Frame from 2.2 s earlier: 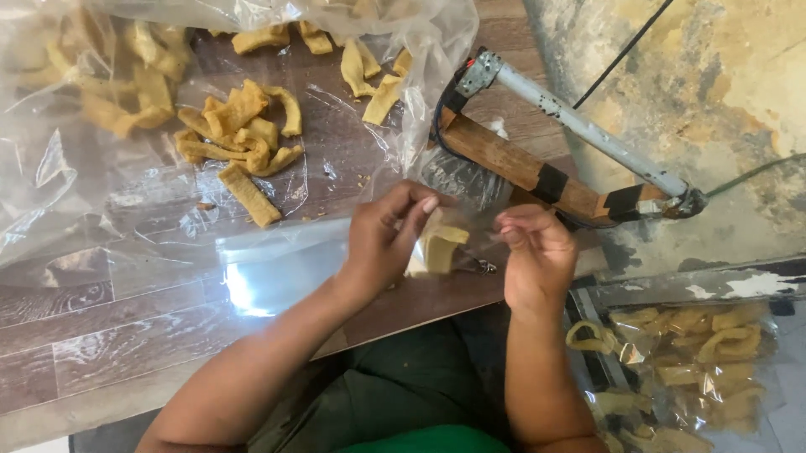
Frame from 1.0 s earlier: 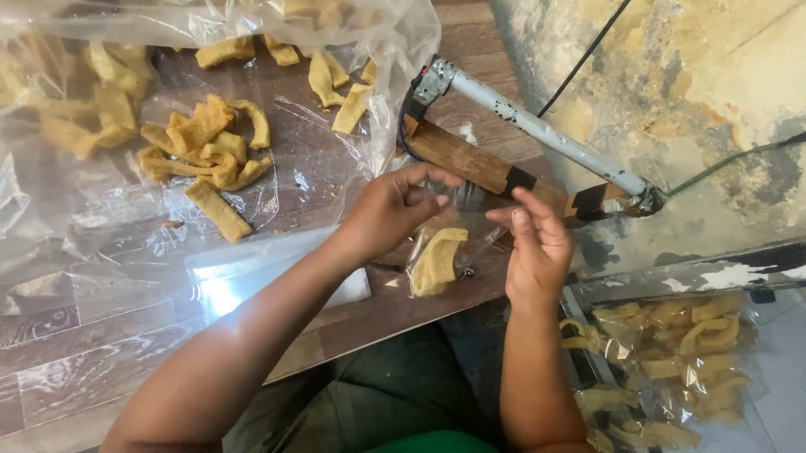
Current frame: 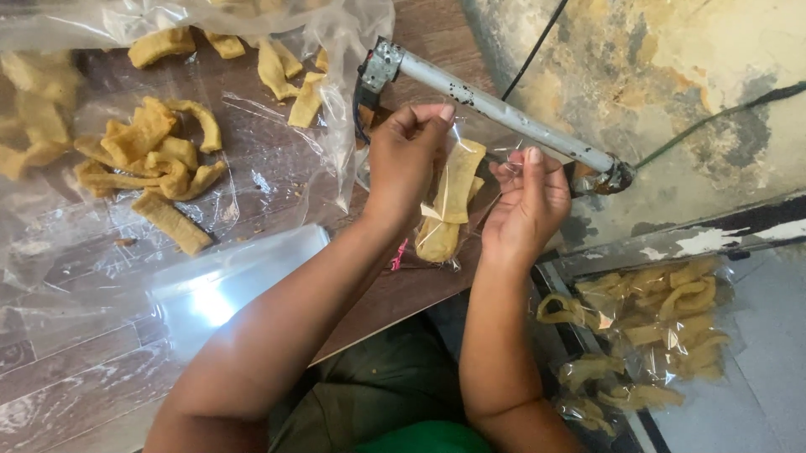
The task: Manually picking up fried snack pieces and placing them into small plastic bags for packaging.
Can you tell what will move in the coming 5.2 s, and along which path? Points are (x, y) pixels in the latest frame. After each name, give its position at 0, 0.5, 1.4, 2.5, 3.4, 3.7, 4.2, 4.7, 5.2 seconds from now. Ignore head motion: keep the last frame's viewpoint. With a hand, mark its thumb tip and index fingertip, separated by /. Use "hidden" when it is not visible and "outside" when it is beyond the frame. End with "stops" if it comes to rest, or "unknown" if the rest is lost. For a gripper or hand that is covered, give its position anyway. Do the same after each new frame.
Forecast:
small clear bag of fried snacks: (453, 195) (450, 197) (318, 269) outside hidden hidden hidden hidden hidden
small clear plastic bag: hidden hidden hidden hidden hidden hidden (252, 296) (259, 289) (295, 335)
left hand: (448, 112)/(449, 115) (440, 111)/(441, 114) (244, 243)/(250, 218) (513, 375)/(524, 305) (285, 333)/(284, 307) (278, 318)/(282, 311) (262, 311)/(270, 301) (182, 299)/(210, 327) (312, 346)/(287, 338)
right hand: (537, 155)/(530, 156) (531, 156)/(524, 157) (329, 291)/(352, 222) (793, 373)/outside (300, 311)/(295, 305) (304, 307)/(307, 306) (294, 290)/(298, 286) (344, 253)/(345, 249) (312, 323)/(327, 323)

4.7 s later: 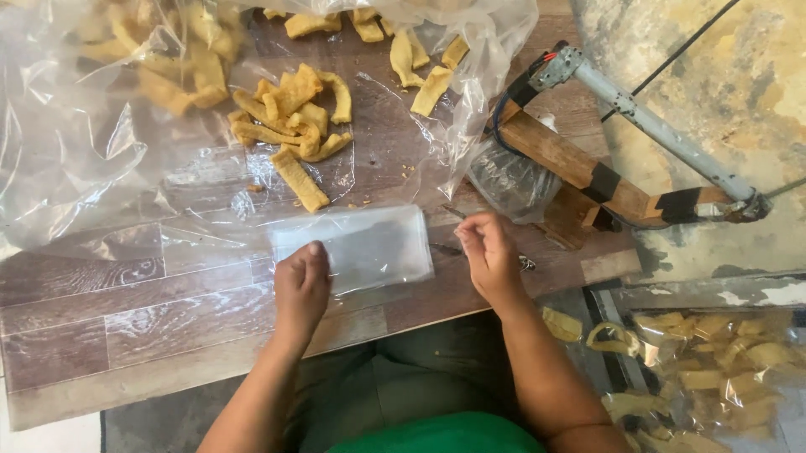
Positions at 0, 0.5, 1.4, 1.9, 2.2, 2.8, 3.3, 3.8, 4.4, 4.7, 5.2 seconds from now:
small clear plastic bag: (378, 249) (417, 294) (299, 247) (272, 203) (283, 199) (260, 189) (272, 185) (285, 185) (261, 182) (250, 190) (286, 200)
metal tongs with pink band: (463, 218) (463, 218) (402, 196) (392, 155) (370, 198) (362, 105) (373, 127) (358, 173) (364, 173) (375, 186) (410, 234)
long flat fried snack strip: (300, 180) (300, 180) (300, 180) (300, 180) (300, 180) (300, 180) (300, 180) (300, 180) (300, 180) (299, 152) (327, 196)
small curled fried snack piece: hidden hidden hidden (347, 114) (298, 181) (375, 177) stops
thick curved fried snack piece: hidden hidden (287, 87) (287, 87) (287, 87) (287, 87) (273, 99) (283, 173) (257, 181) (254, 188) (286, 205)
left hand: (316, 243)/(330, 274) (438, 305)/(415, 293) (286, 238)/(294, 222) (258, 183)/(265, 174) (268, 173)/(282, 162) (219, 170)/(238, 154) (244, 158)/(264, 148) (258, 157)/(280, 149) (222, 174)/(230, 152) (223, 190)/(230, 183) (271, 187)/(276, 177)
right hand: (457, 231)/(458, 229) (428, 288)/(442, 290) (399, 205)/(403, 164) (399, 182)/(398, 156) (382, 220)/(370, 194) (357, 125)/(372, 107) (369, 143)/(378, 110) (378, 186)/(375, 167) (387, 197)/(370, 173) (386, 197)/(377, 176) (421, 249)/(409, 223)

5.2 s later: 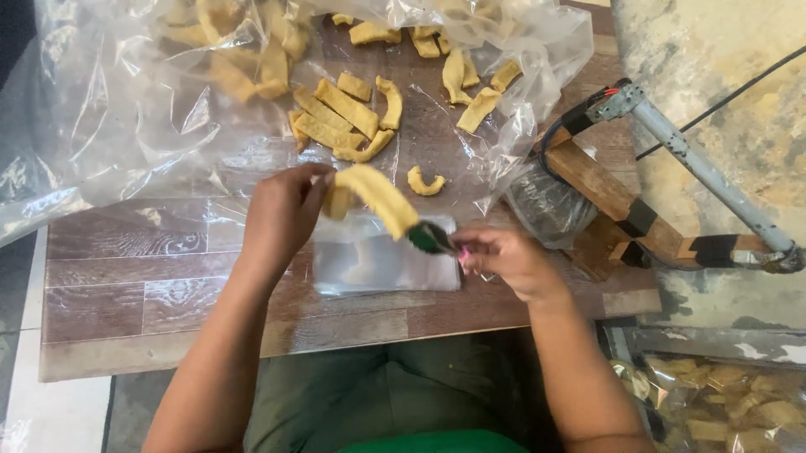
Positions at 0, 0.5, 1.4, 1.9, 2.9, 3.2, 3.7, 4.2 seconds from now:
small clear plastic bag: (338, 196) (366, 171) (383, 169) (375, 170) (378, 184) (370, 177) (346, 171) (363, 159)
metal tongs with pink band: (448, 245) (465, 250) (457, 251) (450, 256) (446, 255) (447, 243) (453, 207) (462, 195)
long flat fried snack strip: (380, 198) (399, 209) (421, 200) (408, 204) (409, 204) hidden hidden hidden
small curled fried snack piece: (424, 185) (424, 185) (424, 185) (424, 185) (424, 185) (424, 185) (424, 185) (445, 195)
thick curved fried snack piece: (336, 201) (359, 159) (370, 147) (350, 146) (360, 162) (363, 169) (338, 166) hidden
left hand: (327, 182)/(331, 173) (378, 211)/(391, 189) (393, 229)/(407, 201) (347, 182)/(357, 152) (391, 234)/(395, 170) (430, 242)/(428, 201) (389, 216)/(401, 202) (346, 135)/(340, 125)
right hand: (460, 261)/(450, 234) (473, 266)/(467, 238) (466, 274)/(465, 254) (457, 274)/(458, 252) (459, 274)/(453, 258) (455, 262)/(457, 239) (459, 226)/(469, 197) (464, 208)/(470, 193)

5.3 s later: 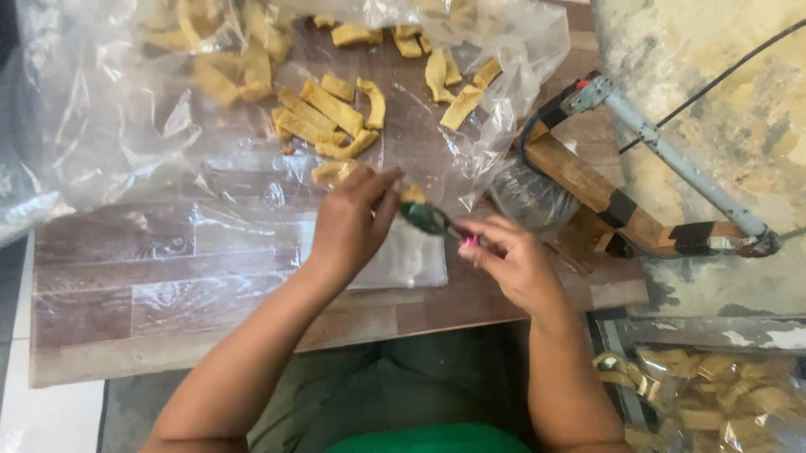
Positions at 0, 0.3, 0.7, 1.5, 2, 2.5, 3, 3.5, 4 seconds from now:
small clear plastic bag: (353, 179) (382, 171) (408, 170) (493, 233) (497, 246) (502, 256) (515, 271) (482, 284) (499, 264)
metal tongs with pink band: (453, 232) (454, 234) (495, 225) (519, 255) (533, 273) stops
left hand: (395, 186)/(402, 176) (422, 219)/(434, 209) (397, 151)/(405, 147) (504, 223)/(498, 173) (517, 286)/(512, 219) (512, 236)/(510, 225) (539, 254)/(534, 226) (519, 251)/(517, 255) (527, 260)/(536, 217)
right hand: (461, 250)/(460, 221) (462, 246)/(460, 228) (505, 250)/(502, 221) (496, 239)/(508, 235) (519, 240)/(525, 242) (544, 233)/(540, 221) (588, 225)/(598, 215) (606, 273)/(566, 251) (595, 240)/(590, 233)

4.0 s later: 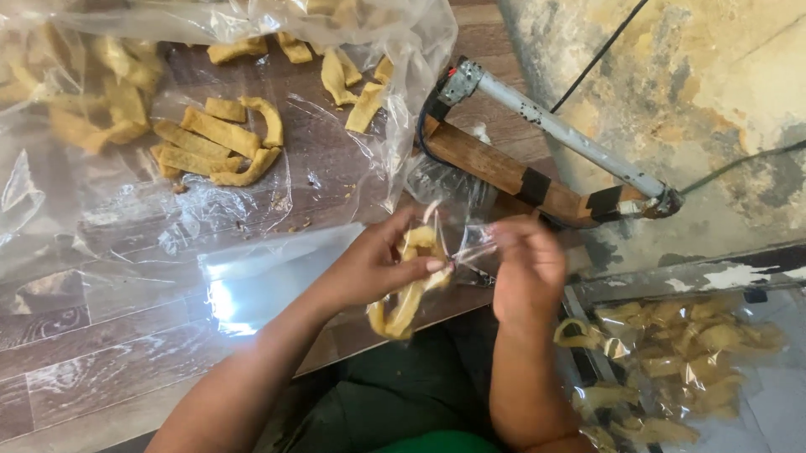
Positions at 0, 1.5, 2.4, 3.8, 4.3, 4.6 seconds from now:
small clear plastic bag: (416, 277) (467, 247) (500, 201) (423, 251) (446, 301) (454, 312)
left hand: (439, 269)/(445, 220) (462, 216)/(478, 200) (503, 152)/(499, 151) (385, 221)/(384, 221) (450, 349)/(441, 272) (460, 352)/(453, 281)
right hand: (507, 234)/(503, 227) (525, 226)/(520, 230) (577, 190)/(565, 186) (491, 222)/(478, 233) (428, 288)/(470, 262) (451, 331)/(487, 298)

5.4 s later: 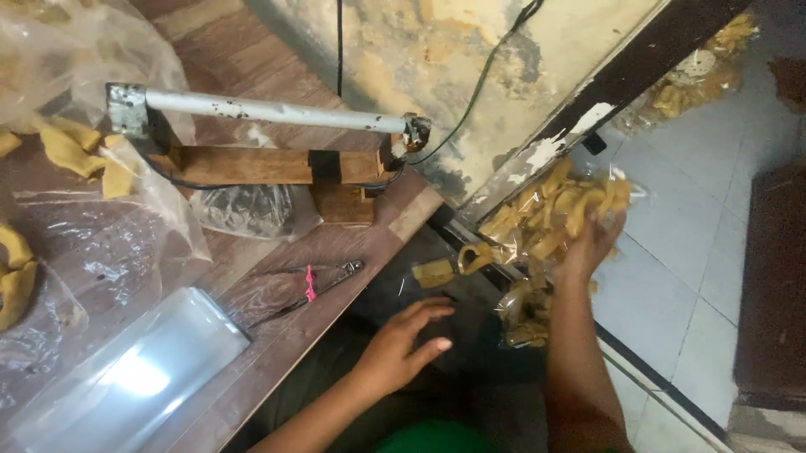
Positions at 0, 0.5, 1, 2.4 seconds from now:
left hand: (448, 341)/(453, 312) (244, 365)/(239, 340) (176, 393)/(172, 379) (154, 392)/(162, 381)
right hand: (589, 212)/(626, 213) (399, 259)/(417, 231) (197, 369)/(192, 369) (183, 361)/(181, 360)

